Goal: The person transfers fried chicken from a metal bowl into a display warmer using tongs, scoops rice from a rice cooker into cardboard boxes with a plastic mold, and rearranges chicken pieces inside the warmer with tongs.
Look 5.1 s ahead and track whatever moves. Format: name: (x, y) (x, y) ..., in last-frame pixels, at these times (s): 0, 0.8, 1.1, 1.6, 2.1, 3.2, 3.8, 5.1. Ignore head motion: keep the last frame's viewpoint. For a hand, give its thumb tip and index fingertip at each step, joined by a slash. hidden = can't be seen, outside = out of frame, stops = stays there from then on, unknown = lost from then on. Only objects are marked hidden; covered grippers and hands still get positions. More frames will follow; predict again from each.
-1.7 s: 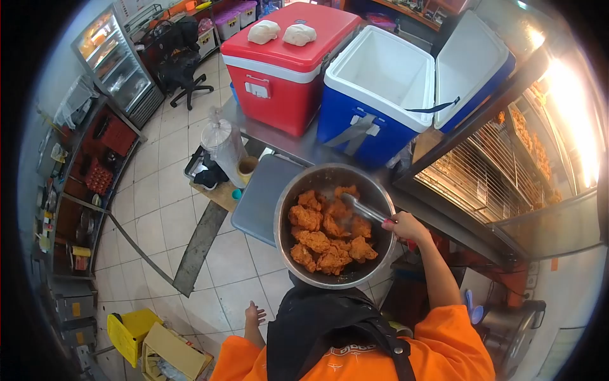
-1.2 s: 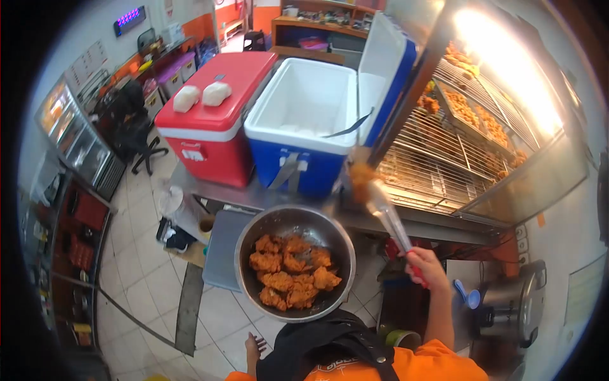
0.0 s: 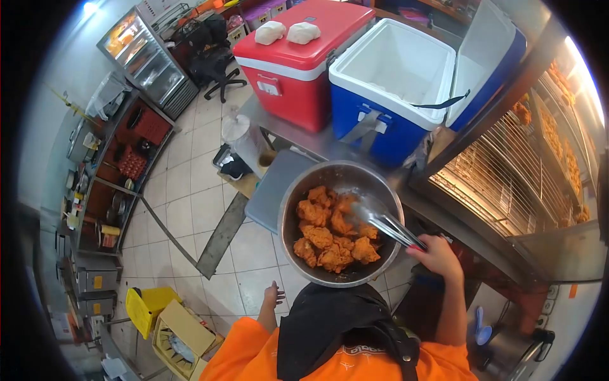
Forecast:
metal tongs with red handle: (390, 227) (442, 231) (528, 175) (532, 181) (330, 228) (398, 234) (377, 229) (359, 225)
fried chicken piece: (346, 207) (407, 186) (509, 119) hidden hidden hidden hidden hidden
fried chicken piece: (312, 213) (312, 213) (312, 213) (312, 213) (312, 213) (372, 193) (323, 200) (334, 205)
fried chicken piece: hidden hidden hidden hidden hidden (356, 216) (330, 216) (330, 216)
left hand: (273, 281)/(277, 287) (272, 270)/(275, 277) (279, 266)/(280, 274) (278, 278)/(281, 284) (269, 282)/(275, 288) (284, 266)/(287, 274) (279, 277)/(282, 284) (271, 277)/(277, 283)
right hand: (411, 253)/(417, 248) (448, 263)/(442, 267) (531, 194)/(524, 205) (537, 213)/(532, 217) (350, 237)/(360, 229) (414, 264)/(406, 267) (387, 256)/(382, 265) (377, 253)/(378, 259)

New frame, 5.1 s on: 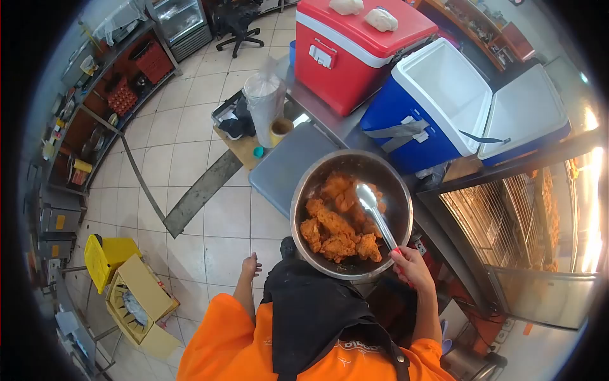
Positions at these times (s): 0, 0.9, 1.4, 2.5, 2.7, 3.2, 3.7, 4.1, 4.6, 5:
metal tongs with red handle: (381, 223) (529, 197) (459, 229) (522, 256) (534, 231) (526, 233) (367, 201) (386, 208) (536, 203) (529, 153)
fried chicken piece: (366, 197) (536, 174) hidden hidden hidden hidden hidden hidden hidden hidden
fried chicken piece: (344, 202) (344, 202) (344, 202) (532, 211) (547, 198) hidden hidden hidden hidden hidden
fried chicken piece: (334, 187) (334, 187) (334, 187) (334, 187) (334, 187) (334, 187) (336, 187) (356, 182) (539, 171) (515, 141)
left hand: (254, 252)/(257, 259) (263, 249)/(263, 256) (256, 264)/(257, 270) (261, 247)/(261, 255) (266, 238)/(265, 246) (262, 254)/(264, 263) (256, 250)/(257, 256) (250, 253)/(251, 261) unknown
right hand: (393, 253)/(391, 259) (524, 211)/(521, 219) (469, 268)/(469, 261) (509, 278)/(504, 277) (527, 236)/(522, 234) (515, 260)/(511, 260) (378, 218)/(386, 208) (400, 226)/(397, 231) (527, 220)/(519, 223) (524, 159)/(523, 173)

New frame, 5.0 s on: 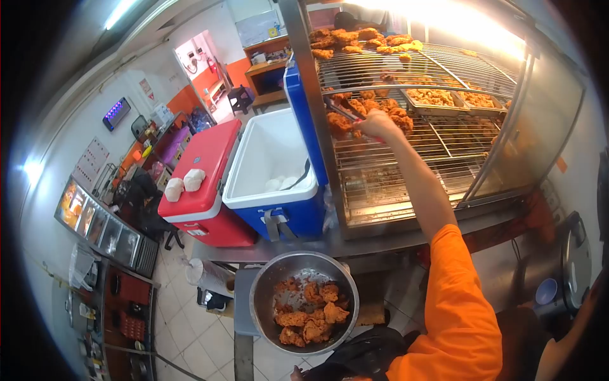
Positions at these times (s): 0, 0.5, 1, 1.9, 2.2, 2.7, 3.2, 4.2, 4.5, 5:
metal tongs with red handle: (350, 114) (390, 206) (307, 292) (305, 302) (334, 277) (378, 110) (383, 106) (323, 297) (402, 199) (395, 106)
fried chicken piece: (311, 292) (311, 292) (283, 289) (285, 292) (308, 252) (357, 102) hidden hidden hidden hidden
fried chicken piece: hidden hidden hidden hidden (298, 319) (298, 319) (298, 319) (296, 289) (374, 161) (367, 103)
right hand: (352, 124)/(370, 130) (419, 234)/(419, 233) (323, 299)/(331, 288) (320, 306)/(325, 296) (360, 292)/(367, 290) (394, 128)/(408, 124) (404, 120)/(418, 119) (344, 302)/(348, 305) (424, 225)/(423, 230) (406, 114)/(415, 119)

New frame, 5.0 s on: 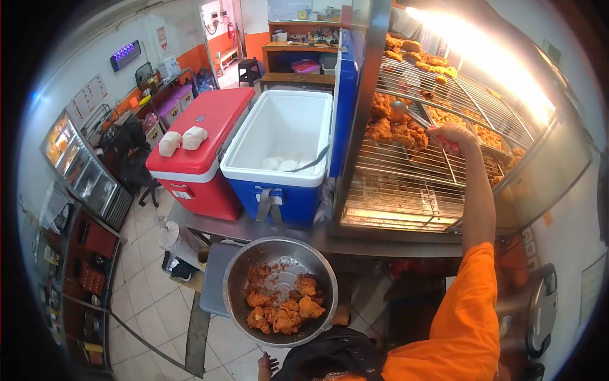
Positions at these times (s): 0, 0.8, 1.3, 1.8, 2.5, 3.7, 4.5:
metal tongs with red handle: (422, 122) (316, 289) (339, 263) (445, 132) (394, 231) (420, 203) (398, 136)
fried chicken piece: (306, 285) (307, 283) (321, 251) (431, 116) hidden hidden hidden
fried chicken piece: (310, 307) (310, 307) (310, 307) (310, 307) (310, 307) (399, 170) (374, 113)
right hand: (429, 132)/(436, 140) (330, 298)/(349, 295) (357, 283)/(360, 288) (447, 148)/(454, 153) (420, 257)/(426, 253) (433, 230)/(425, 239) (404, 162)/(409, 168)

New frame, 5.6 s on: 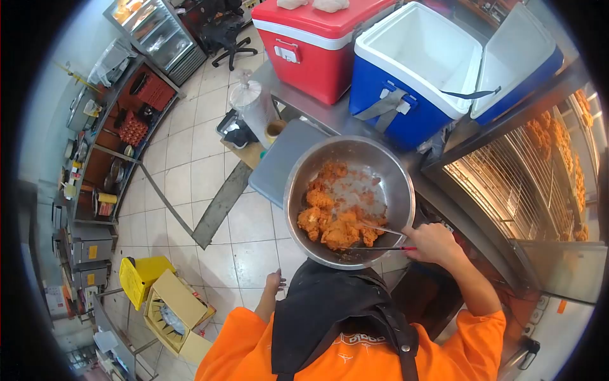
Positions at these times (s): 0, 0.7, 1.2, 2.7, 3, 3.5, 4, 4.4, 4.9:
metal tongs with red handle: (385, 239) (426, 225) (548, 170) (357, 204) (352, 199) (522, 220) (544, 167) (541, 177) (546, 205)
fried chicken piece: (342, 232) (393, 183) (551, 128) hidden hidden hidden hidden hidden hidden
fried chicken piece: (320, 199) (320, 199) (320, 199) (322, 190) (323, 187) (526, 180) (553, 144) (549, 154) (553, 173)
left hand: (279, 269)/(282, 275) (283, 255)/(285, 261) (287, 244)/(287, 247) (285, 262)/(286, 268) (284, 262)/(287, 267) (291, 250)/(292, 256) (297, 244)/(297, 249) (293, 249)/(293, 253) (294, 251)/(295, 257)
right hand: (407, 253)/(414, 236) (441, 242)/(427, 253) (540, 190)/(531, 190) (375, 222)/(386, 216) (358, 210)/(363, 219) (516, 245)/(504, 249) (534, 183)/(539, 194) (533, 192)/(535, 201) (536, 225)/(536, 232)

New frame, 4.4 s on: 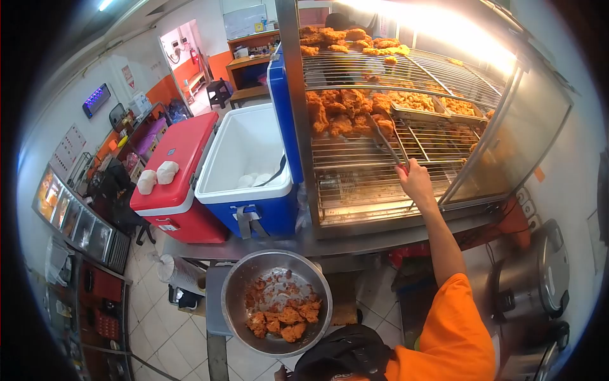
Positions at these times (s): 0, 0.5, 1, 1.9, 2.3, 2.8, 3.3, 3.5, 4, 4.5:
metal tongs with red handle: (394, 150) (410, 167) (406, 169) (298, 302) (303, 290) (302, 301) (399, 142) (401, 140) (371, 224) (281, 308)
fried chicken piece: (383, 127) (389, 140) (387, 135) hidden hidden hidden hidden hidden hidden hidden
fried chicken piece: (289, 315) (289, 315) (289, 315) (282, 302) (278, 302) (274, 296) (374, 107) (378, 109) hidden hidden
fried chicken piece: (273, 325) (273, 325) (273, 325) (273, 325) (273, 325) (273, 325) (273, 325) (273, 325) (273, 325) (251, 305)
left hand: (281, 359)/(285, 361) (279, 360)/(285, 363) (277, 361)/(283, 361) (275, 371)/(282, 374) (277, 366)/(283, 371) (278, 360)/(283, 364) (282, 361)/(288, 366) (280, 359)/(282, 360) (282, 371)/(288, 376) (274, 366)/(281, 369)
right hand: (397, 168)/(408, 170) (415, 190)/(425, 192) (412, 187)/(420, 188) (315, 310)/(326, 302) (316, 297)/(332, 292) (318, 306)/(330, 305) (411, 168)/(415, 175) (405, 157)/(420, 162) (403, 246)/(409, 240) (292, 315)/(304, 307)

